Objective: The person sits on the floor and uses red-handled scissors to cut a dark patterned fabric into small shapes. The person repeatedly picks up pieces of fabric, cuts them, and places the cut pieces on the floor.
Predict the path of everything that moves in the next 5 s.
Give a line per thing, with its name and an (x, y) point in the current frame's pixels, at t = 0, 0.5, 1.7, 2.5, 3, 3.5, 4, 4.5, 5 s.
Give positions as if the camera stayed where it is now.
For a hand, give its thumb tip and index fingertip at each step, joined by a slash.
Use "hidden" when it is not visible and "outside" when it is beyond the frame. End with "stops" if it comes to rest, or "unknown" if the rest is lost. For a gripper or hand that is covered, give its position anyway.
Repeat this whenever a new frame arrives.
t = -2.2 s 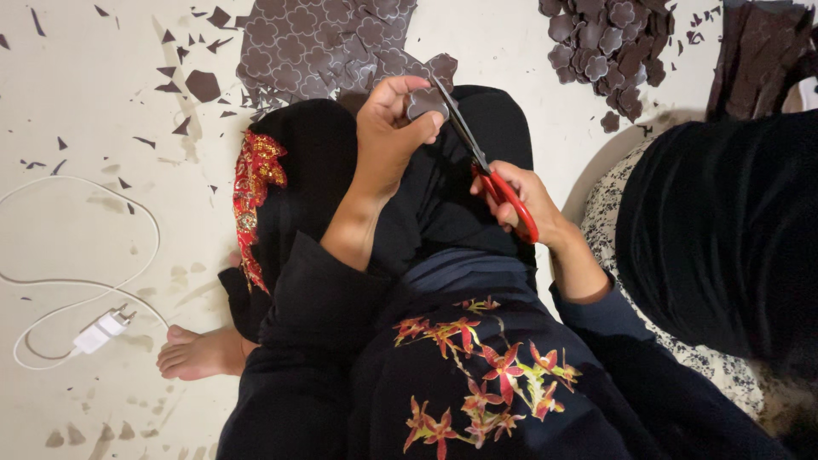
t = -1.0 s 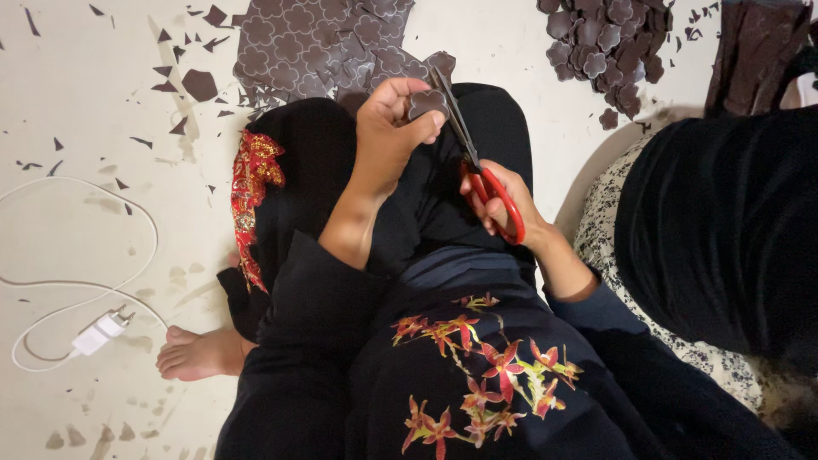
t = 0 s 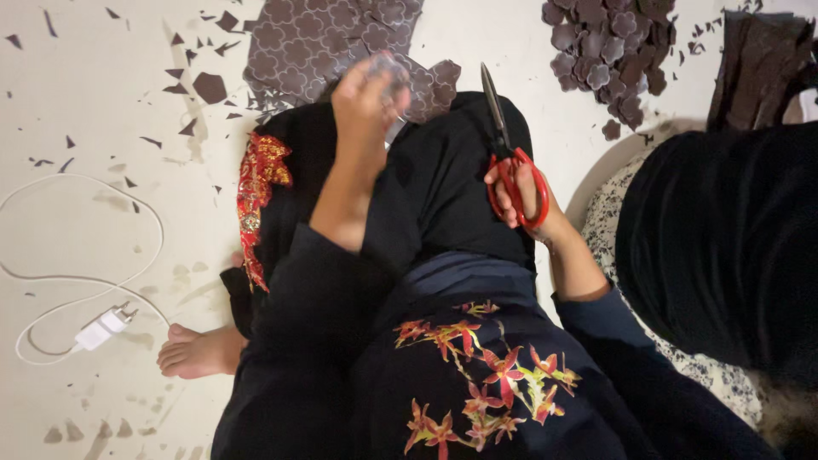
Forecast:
red-handled scissors: (507, 153) (509, 148) (494, 150) (486, 156) (488, 155) (490, 157) (497, 156) (497, 156) (489, 156)
small brown fabric flower piece: hidden hidden (437, 68) (453, 97) (455, 101) (455, 101) (452, 97) stops
left hand: (384, 72)/(386, 56) outside (437, 58)/(436, 52) (467, 101)/(458, 83) (467, 103)/(466, 91) (466, 104)/(465, 92) (464, 107)/(460, 88) stops
right hand: (530, 159)/(491, 181) (540, 155)/(490, 175) (492, 173)/(478, 169) (488, 196)/(469, 168) (499, 199)/(467, 171) (502, 201)/(471, 174) (514, 200)/(487, 181) (511, 201)/(485, 181) (502, 200)/(478, 183)

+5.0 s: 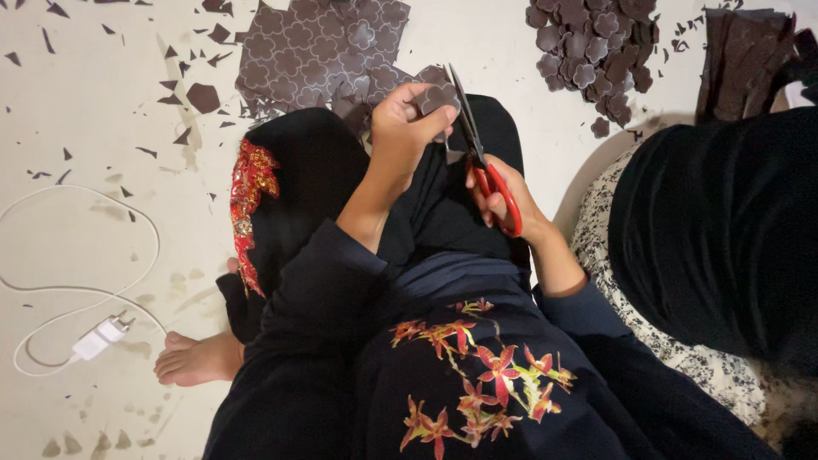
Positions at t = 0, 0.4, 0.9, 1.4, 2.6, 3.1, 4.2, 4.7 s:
red-handled scissors: (481, 157) (477, 156) (488, 151) (502, 145) (482, 137) (471, 139) (471, 140) (480, 140)
left hand: (450, 109)/(444, 91) (450, 107)/(443, 90) (449, 110)/(443, 91) (449, 120)/(439, 98) (434, 92)/(438, 95) (443, 95)/(440, 75) (442, 96)/(437, 71) (441, 96)/(442, 101)
right hand: (495, 199)/(471, 185) (492, 200)/(468, 185) (478, 184)/(479, 182) (489, 185)/(485, 159) (471, 181)/(465, 147) (461, 177)/(452, 150) (476, 172)/(456, 167) (486, 174)/(461, 156)

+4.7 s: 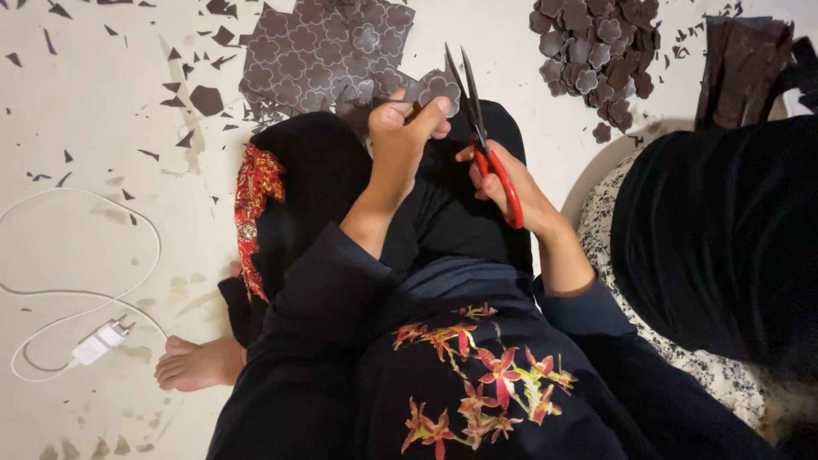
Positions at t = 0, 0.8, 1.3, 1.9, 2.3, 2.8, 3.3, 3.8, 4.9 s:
red-handled scissors: (483, 144) (488, 154) (486, 155) (484, 158) (489, 160) (508, 137) (504, 133) (493, 150) (482, 154)
small brown fabric flower piece: (438, 95) (440, 115) (439, 113) (441, 114) (440, 115) (453, 136) (460, 123) (438, 93) (444, 109)
left hand: (444, 100)/(445, 105) (447, 122)/(447, 121) (446, 118)/(446, 123) (452, 118)/(448, 122) (451, 120)/(442, 125) (466, 153)/(464, 139) (461, 127)/(464, 119) (445, 102)/(445, 102) (453, 109)/(450, 113)
right hand: (489, 179)/(463, 160) (499, 192)/(469, 170) (501, 193)/(466, 174) (505, 195)/(473, 184) (506, 193)/(482, 187) (491, 164)/(489, 151) (481, 155)/(488, 152) (487, 179)/(476, 167) (490, 183)/(477, 184)

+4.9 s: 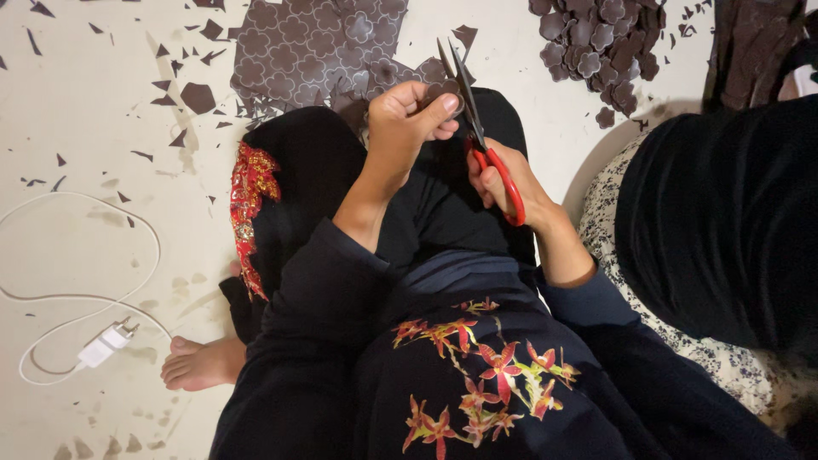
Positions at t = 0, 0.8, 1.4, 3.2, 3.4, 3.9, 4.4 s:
red-handled scissors: (482, 144) (497, 145) (501, 148) (514, 118) (513, 117) (510, 115) (506, 106)
small brown fabric flower piece: (359, 27) (359, 27) (359, 27) hidden hidden (356, 40) (453, 91)
left hand: (451, 98)/(449, 102) (449, 104)/(449, 104) (453, 113)/(453, 111) outside (367, 32)/outside (378, 43)/(377, 28) (456, 100)/(464, 81)
right hand: (491, 174)/(478, 174) (502, 167)/(506, 182) (507, 177)/(490, 177) (540, 120)/(491, 150) (536, 115)/(492, 153) (525, 113)/(492, 153) (494, 122)/(473, 128)

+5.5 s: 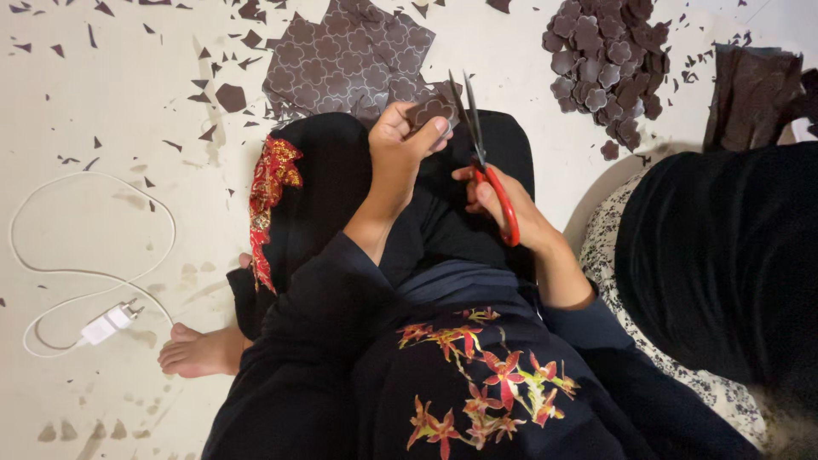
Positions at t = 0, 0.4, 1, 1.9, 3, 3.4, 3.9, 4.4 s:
left hand: (441, 119)/(433, 110) (441, 118)/(432, 114) (443, 122)/(435, 120) (442, 121)/(436, 117) (448, 128)/(446, 136) stops
right hand: (479, 186)/(458, 177) (465, 189)/(445, 178) (478, 187)/(452, 194) (482, 191)/(471, 205) (478, 197)/(458, 185) (485, 200)/(455, 187) (485, 199)/(462, 196) (494, 201)/(474, 200)

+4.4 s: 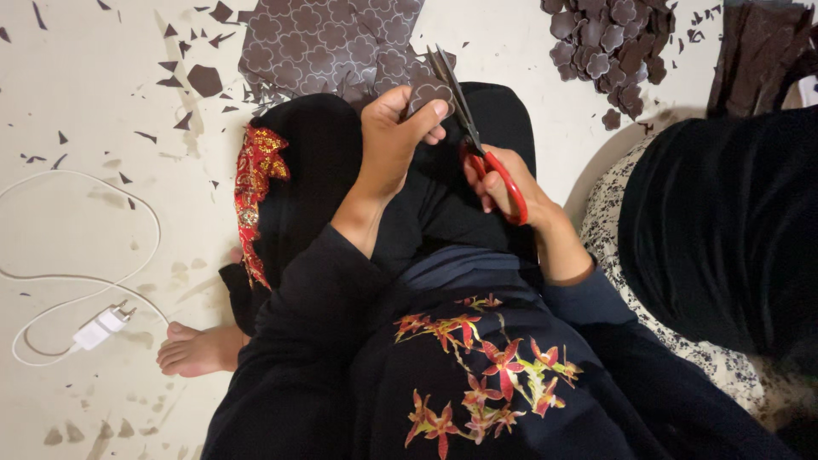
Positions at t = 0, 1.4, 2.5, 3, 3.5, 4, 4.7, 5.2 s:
red-handled scissors: (478, 147) (494, 154) (497, 156) (493, 158) (496, 159) (497, 160) (485, 158) (487, 150)
small brown fabric flower piece: (432, 100) (438, 108) (437, 111) (435, 117) (434, 117) (435, 107) (428, 104) (437, 101)
right hand: (494, 180)/(472, 178) (515, 180)/(486, 186) (511, 183)/(500, 190) (507, 183)/(483, 189) (508, 185)/(494, 190) (513, 195)/(485, 186) (491, 186)/(484, 192) (483, 190)/(471, 165)

